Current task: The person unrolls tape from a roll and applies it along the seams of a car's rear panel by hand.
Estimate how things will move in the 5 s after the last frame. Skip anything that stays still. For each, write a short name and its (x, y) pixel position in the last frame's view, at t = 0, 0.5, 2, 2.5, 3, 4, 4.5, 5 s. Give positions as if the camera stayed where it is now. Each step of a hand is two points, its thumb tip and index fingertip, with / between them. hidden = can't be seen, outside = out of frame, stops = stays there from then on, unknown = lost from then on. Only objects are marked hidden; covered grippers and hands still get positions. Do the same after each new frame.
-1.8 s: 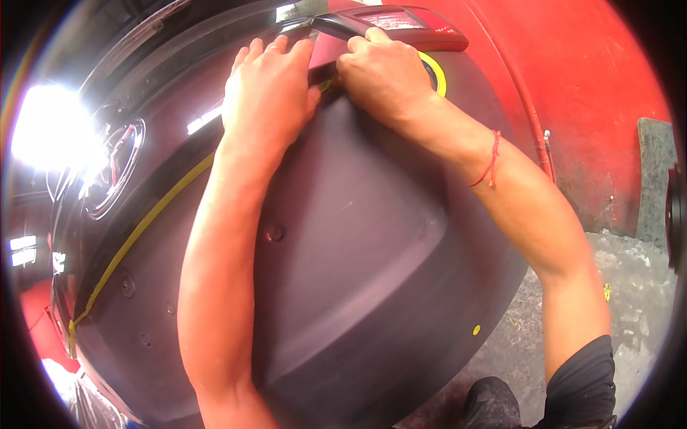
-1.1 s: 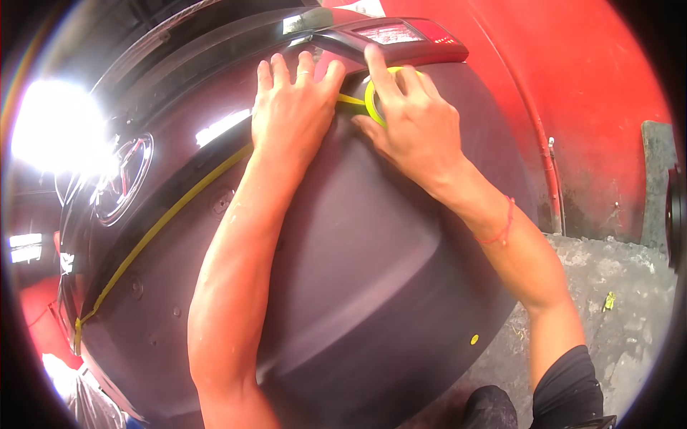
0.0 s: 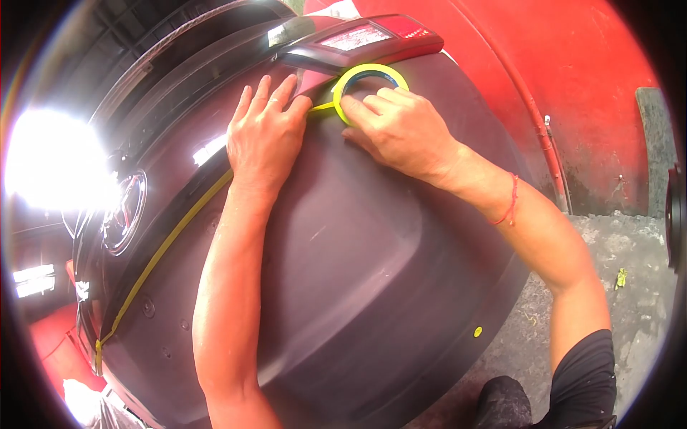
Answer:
yellow masking tape roll: (370, 94) (406, 59) (397, 42) (401, 44) (402, 41) (401, 31) outside (490, 93)
left hand: (299, 111)/(298, 103) (297, 105)/(289, 76) (306, 98)/(299, 83) (313, 101)/(301, 83) (312, 100)/(302, 81) (335, 78)/(307, 51) (313, 72)/(301, 65) unknown
right hand: (351, 132)/(349, 107) (367, 80)/(370, 80) (361, 66)/(363, 66) (359, 68)/(367, 68) (352, 75)/(364, 71) (355, 68)/(361, 68) (360, 43)/(371, 39) unknown

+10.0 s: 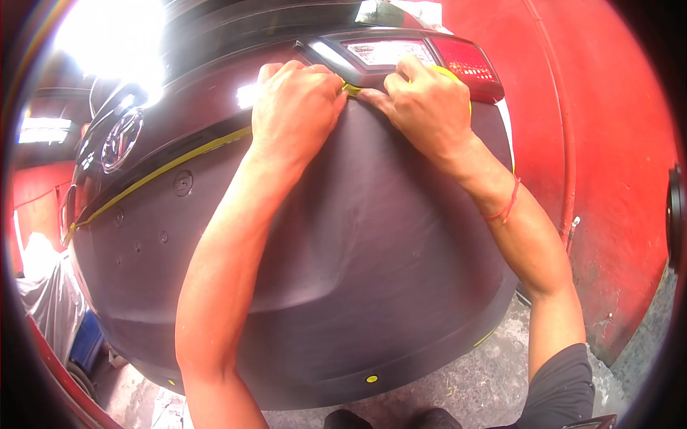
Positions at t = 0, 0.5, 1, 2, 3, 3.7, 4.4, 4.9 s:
yellow masking tape roll: (444, 88) (454, 104) (463, 120) (442, 125) (502, 97) (499, 106) (530, 137) (520, 110)
left hand: (341, 94)/(328, 93) (330, 81)/(319, 37) (334, 86)/(343, 55) (342, 90)/(369, 75) (361, 95)/(365, 71) (369, 89)/(384, 67) (378, 90)/(383, 68) (375, 88)/(381, 67)
right hand: (366, 96)/(401, 95) (362, 96)/(402, 92) (365, 98)/(401, 97) (427, 150)/(426, 102) (469, 97)/(477, 97) (468, 105)/(471, 111) (501, 146)/(508, 125) (487, 102)/(500, 110)

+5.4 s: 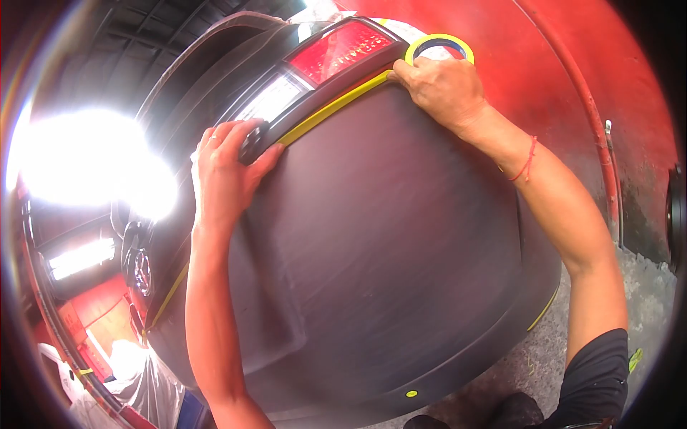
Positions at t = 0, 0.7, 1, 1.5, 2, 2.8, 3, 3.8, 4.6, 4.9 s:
yellow masking tape roll: (440, 58) (438, 60) (442, 68) (479, 47) (468, 47) (463, 51) (460, 52) (460, 52) (448, 42) (443, 38)
left hand: (271, 148)/(258, 124) (319, 113)/(301, 87) (336, 101)/(319, 75) (336, 102)/(322, 77) (332, 102)/(321, 77) (331, 99)/(320, 78) (332, 99)/(321, 79) (362, 80)/(348, 56) (410, 45)/(404, 40) (413, 45)/(407, 39)
right hand: (392, 79)/(412, 76) (397, 79)/(410, 79) (404, 88)/(406, 80) (459, 66)/(449, 53) (443, 55)/(439, 53) (433, 62)/(437, 59) (430, 61)/(436, 58) (426, 61)/(437, 60) (424, 55)/(427, 48) (430, 48)/(431, 45)

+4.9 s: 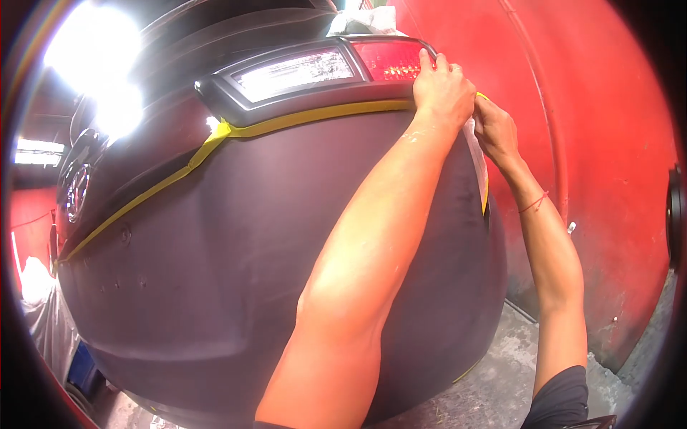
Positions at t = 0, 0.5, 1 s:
yellow masking tape roll: (483, 100) (515, 120) (544, 143)
left hand: (459, 93)/(453, 85) (460, 93)/(452, 83) (335, 301)/(331, 300)
right hand: (469, 103)/(469, 101) (529, 99)/(521, 104) (520, 145)/(516, 141)

